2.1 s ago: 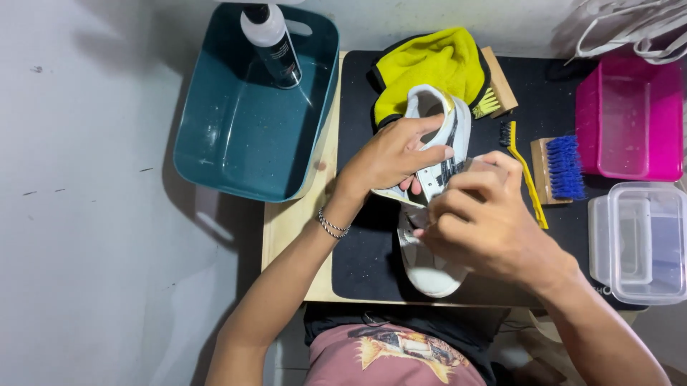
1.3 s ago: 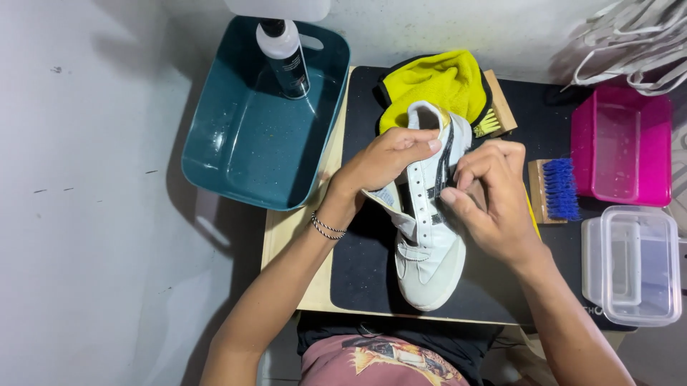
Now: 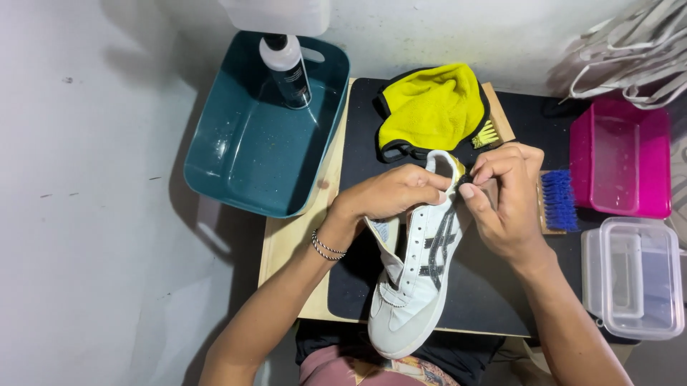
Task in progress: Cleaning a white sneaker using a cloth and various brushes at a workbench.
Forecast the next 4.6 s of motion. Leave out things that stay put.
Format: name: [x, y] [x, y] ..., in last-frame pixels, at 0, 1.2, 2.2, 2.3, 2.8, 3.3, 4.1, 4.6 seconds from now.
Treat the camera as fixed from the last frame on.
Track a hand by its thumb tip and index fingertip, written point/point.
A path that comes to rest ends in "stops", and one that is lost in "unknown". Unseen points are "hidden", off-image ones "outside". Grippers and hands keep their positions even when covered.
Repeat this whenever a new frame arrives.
white sneaker with black stripes: [421, 255] [419, 245] [416, 252] [416, 256] [419, 258] [417, 252] [408, 245] [415, 252]
wooden brush with black bristles: [481, 190] [417, 248] [435, 229] [465, 208] [469, 192] [481, 198] [432, 228] [478, 175]
left hand: [439, 202]/[464, 199] [441, 196]/[454, 180] [438, 194]/[454, 189] [439, 196]/[453, 192] [436, 193]/[450, 193] [434, 208]/[454, 184] [447, 167]/[437, 190] [445, 168]/[432, 193]
right hand: [462, 187]/[477, 187] [393, 291]/[408, 300] [410, 275]/[426, 264] [441, 216]/[454, 213] [440, 191]/[454, 190] [455, 203]/[467, 203] [398, 276]/[415, 265] [481, 176]/[487, 169]

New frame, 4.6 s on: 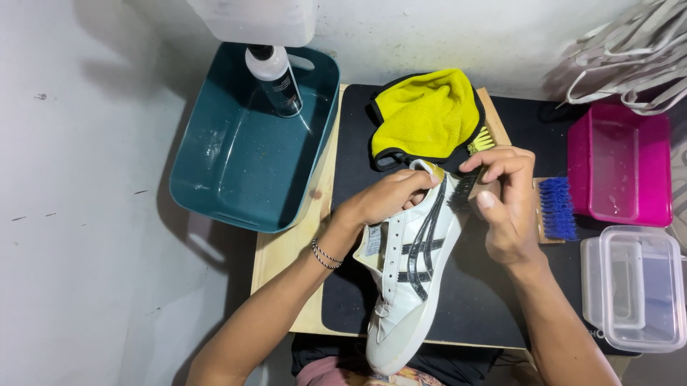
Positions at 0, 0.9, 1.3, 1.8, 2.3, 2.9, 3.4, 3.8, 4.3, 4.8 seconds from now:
wooden brush with black bristles: [473, 189] [472, 204] [480, 213] [467, 246] [470, 236] [437, 288] [422, 291] [453, 243] [450, 255] [447, 259]
left hand: [440, 180]/[427, 205] [439, 183]/[429, 203] [445, 190]/[437, 206] stops
right hand: [477, 191]/[483, 182] [448, 212]/[469, 204] [455, 222]/[474, 213] [437, 253]/[459, 247] [446, 243]/[464, 236] [409, 309]/[431, 298] [387, 316]/[414, 299] [421, 246]/[443, 243] [423, 261]/[445, 261] [417, 269]/[442, 269]

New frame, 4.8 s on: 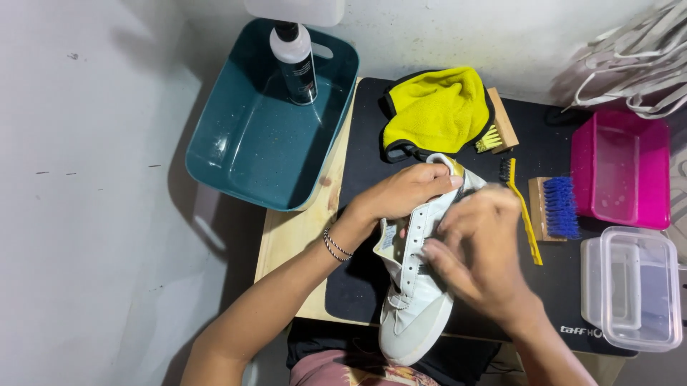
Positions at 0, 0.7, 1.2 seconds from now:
right hand: [429, 251]/[454, 252] [390, 263]/[409, 260] [424, 243]/[446, 248]

